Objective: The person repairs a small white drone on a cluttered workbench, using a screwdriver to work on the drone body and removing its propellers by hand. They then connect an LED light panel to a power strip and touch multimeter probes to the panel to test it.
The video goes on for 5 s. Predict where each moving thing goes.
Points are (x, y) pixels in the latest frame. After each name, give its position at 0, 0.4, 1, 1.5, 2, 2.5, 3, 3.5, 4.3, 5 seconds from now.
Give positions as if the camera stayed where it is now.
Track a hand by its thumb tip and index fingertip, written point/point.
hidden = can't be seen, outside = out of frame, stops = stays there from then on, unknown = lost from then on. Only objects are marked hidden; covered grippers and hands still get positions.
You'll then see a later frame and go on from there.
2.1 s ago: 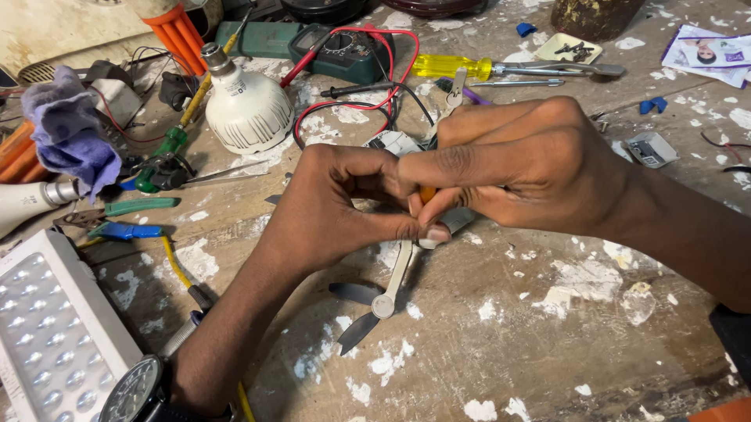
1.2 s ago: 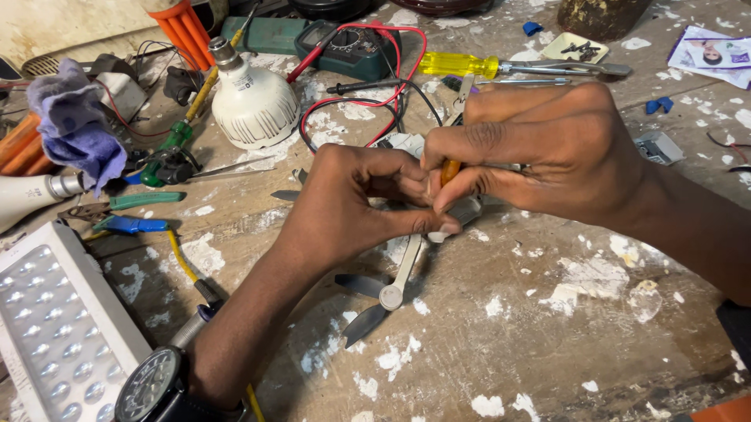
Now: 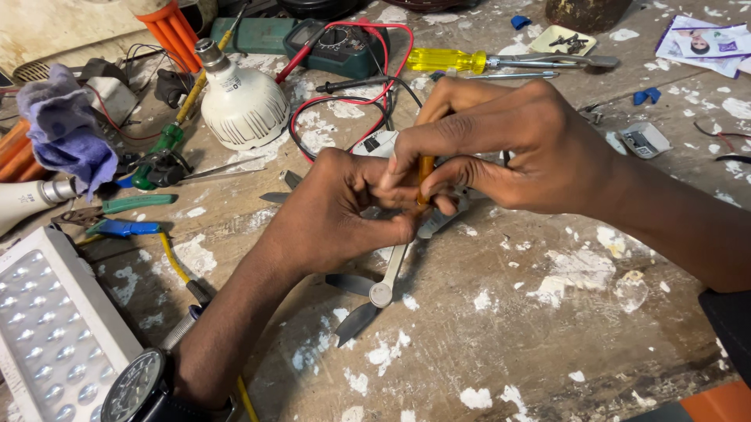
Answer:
small white drone: (413, 185) (416, 184) (415, 185) (416, 186) (405, 178) (396, 171) (377, 141) (409, 134) (401, 120) (356, 123)
orange precision screwdriver: (425, 178) (422, 179) (422, 169) (389, 144) (361, 163) (349, 152) (318, 147) (357, 161) (366, 188) (310, 136)
left hand: (418, 225)/(432, 207) (429, 224)/(413, 193) (412, 225)/(430, 200) (385, 189)/(410, 161) (363, 188)/(374, 189) (364, 159)/(368, 204) (394, 182)/(380, 186) (414, 212)/(384, 138) (410, 210)/(376, 128) (375, 153)/(332, 190)
right hand: (433, 176)/(395, 154) (442, 167)/(393, 149) (413, 202)/(387, 144) (457, 181)/(442, 148) (466, 194)/(456, 186) (456, 194)/(448, 184) (456, 186)/(441, 174) (477, 215)/(473, 177) (469, 199)/(459, 126) (454, 227)/(434, 217)

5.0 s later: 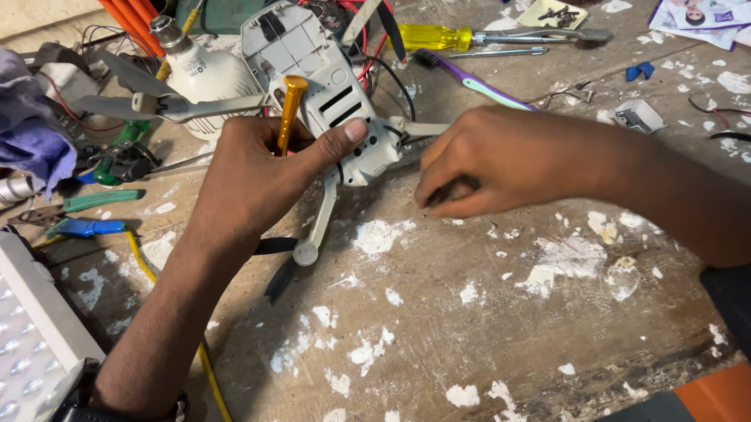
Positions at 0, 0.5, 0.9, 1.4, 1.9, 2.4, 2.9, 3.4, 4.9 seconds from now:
small white drone: (334, 108) (339, 108) (349, 116) (366, 130) (351, 112) (345, 102) (349, 103) (354, 103) (341, 89)
orange precision screwdriver: (286, 123) (297, 124) (305, 128) (330, 144) (315, 116) (308, 110) (311, 110) (316, 109) (300, 96)
left hand: (356, 139)/(313, 180) (347, 128)/(326, 181) (354, 146)/(329, 187) (364, 152)/(345, 200) (348, 121)/(325, 189) (341, 112)/(325, 185) (342, 118)/(337, 186) (348, 118)/(337, 186) (330, 97)/(317, 176)
right hand: (441, 215)/(421, 205) (431, 225)/(427, 212) (431, 197)/(427, 192) (431, 168)/(419, 159) (419, 165)/(407, 145) (423, 149)/(413, 129) (430, 151)/(419, 132) (432, 148)/(422, 129) (445, 96)/(458, 84)

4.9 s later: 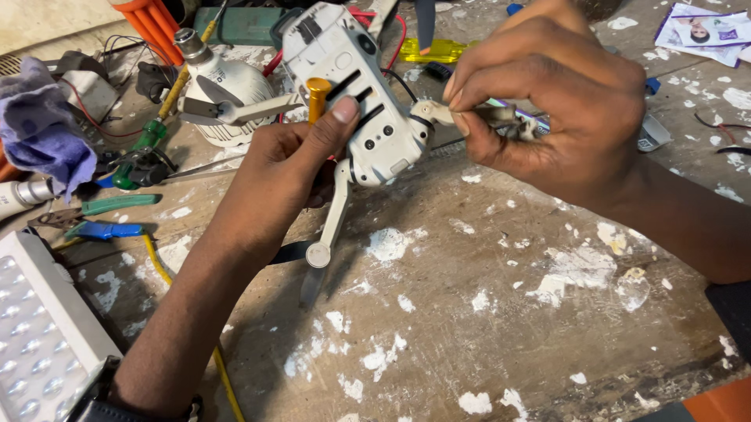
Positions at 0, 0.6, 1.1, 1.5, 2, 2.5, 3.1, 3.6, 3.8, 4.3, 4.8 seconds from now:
small white drone: (356, 100) (371, 117) (372, 120) (369, 118) (365, 115) (363, 114) (365, 115) (385, 131) (391, 139) (411, 176) (391, 157)
orange precision screwdriver: (316, 105) (337, 123) (338, 127) (333, 123) (328, 120) (326, 118) (327, 119) (345, 147) (353, 152) (373, 188) (394, 132)
left hand: (345, 108)/(329, 184) (368, 130)/(346, 197) (369, 135)/(348, 197) (363, 130)/(344, 195) (359, 127)/(342, 194) (356, 123)/(337, 191) (360, 128)/(338, 191) (384, 156)/(372, 195) (386, 167)/(365, 205) (411, 202)/(379, 230) (397, 186)/(369, 211)
right hand: (457, 108)/(471, 96) (461, 91)/(444, 85) (463, 94)/(443, 84) (443, 158)/(429, 154) (439, 160)/(423, 153) (441, 158)/(424, 154) (445, 150)/(426, 142) (450, 109)/(441, 99) (443, 129)/(438, 103) (401, 184)/(382, 145) (441, 105)/(429, 90)

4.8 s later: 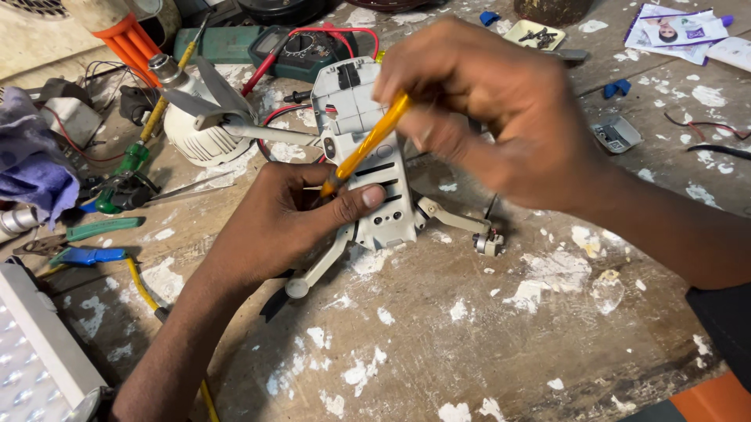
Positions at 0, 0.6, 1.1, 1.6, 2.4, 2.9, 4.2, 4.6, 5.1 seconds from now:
small white drone: (371, 168) (347, 154) (343, 153) (343, 152) (343, 155) (346, 167) (354, 187) stops
orange precision screwdriver: (366, 147) (438, 147) (428, 173) (428, 186) hidden hidden (385, 149) (370, 150) (386, 140)
left hand: (378, 197)/(354, 222) (350, 177)/(332, 216) (346, 174)/(342, 201) (344, 175)/(340, 203) (342, 168)/(332, 217) (341, 171)/(331, 234) (343, 180)/(335, 167) (346, 180)/(338, 163) (350, 177)/(337, 167)
right hand: (410, 118)/(398, 104) (416, 150)/(417, 150) (415, 177)/(399, 166) (405, 204)/(394, 175) (402, 221)/(382, 195) (410, 209)/(350, 205) (383, 162)/(337, 129) (379, 161)/(333, 118) (389, 144)/(344, 102)

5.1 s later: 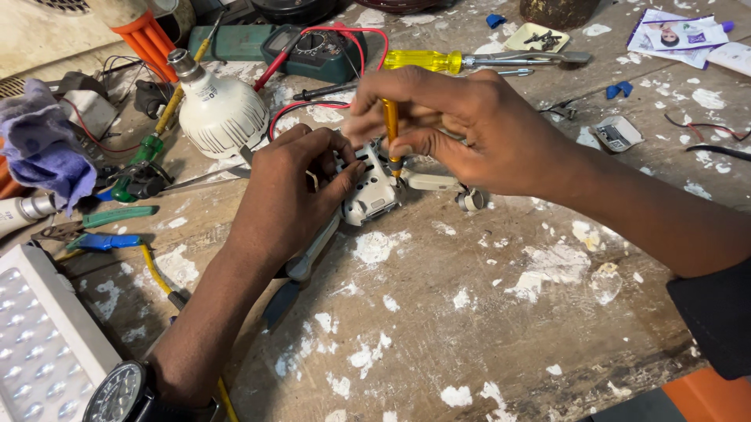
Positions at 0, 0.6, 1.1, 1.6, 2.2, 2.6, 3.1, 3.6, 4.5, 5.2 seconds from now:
orange precision screwdriver: (393, 135) (392, 138) (383, 143) (385, 137) (387, 137) (384, 140) (390, 131) (379, 145) (382, 142) (397, 132)
left hand: (357, 173)/(344, 163) (353, 174)/(346, 162) (354, 174)/(346, 159) (353, 173)/(345, 160) (351, 174)/(345, 154) (357, 180)/(347, 162) (388, 220)/(376, 174) (394, 219)/(380, 167) (394, 227)/(381, 175) (398, 220)/(380, 172)
right hand: (396, 140)/(355, 97) (390, 134)/(353, 92) (389, 136)/(349, 110) (381, 147)/(357, 96) (376, 165)/(355, 90) (389, 152)/(353, 113) (389, 144)/(370, 77) (391, 145)/(347, 92) (381, 150)/(353, 97) (386, 160)/(375, 84)

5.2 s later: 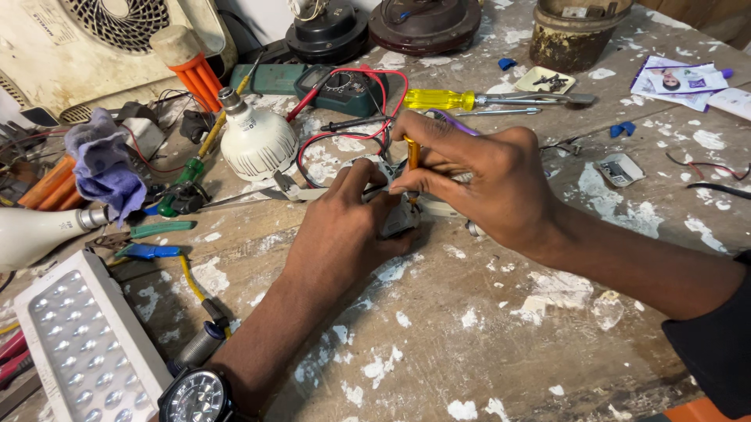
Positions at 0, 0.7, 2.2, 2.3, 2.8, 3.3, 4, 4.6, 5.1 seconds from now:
orange precision screwdriver: (413, 162) (410, 165) (412, 163) (412, 163) (404, 166) (414, 160) (427, 178) (431, 171) (436, 148)
right hand: (402, 186)/(394, 120) (418, 172)/(381, 141) (401, 186)/(393, 106) (402, 185)/(399, 104) (405, 180)/(391, 122) (397, 175)/(404, 125) (410, 197)/(421, 188) (408, 187)/(411, 177) (435, 127)/(430, 138)

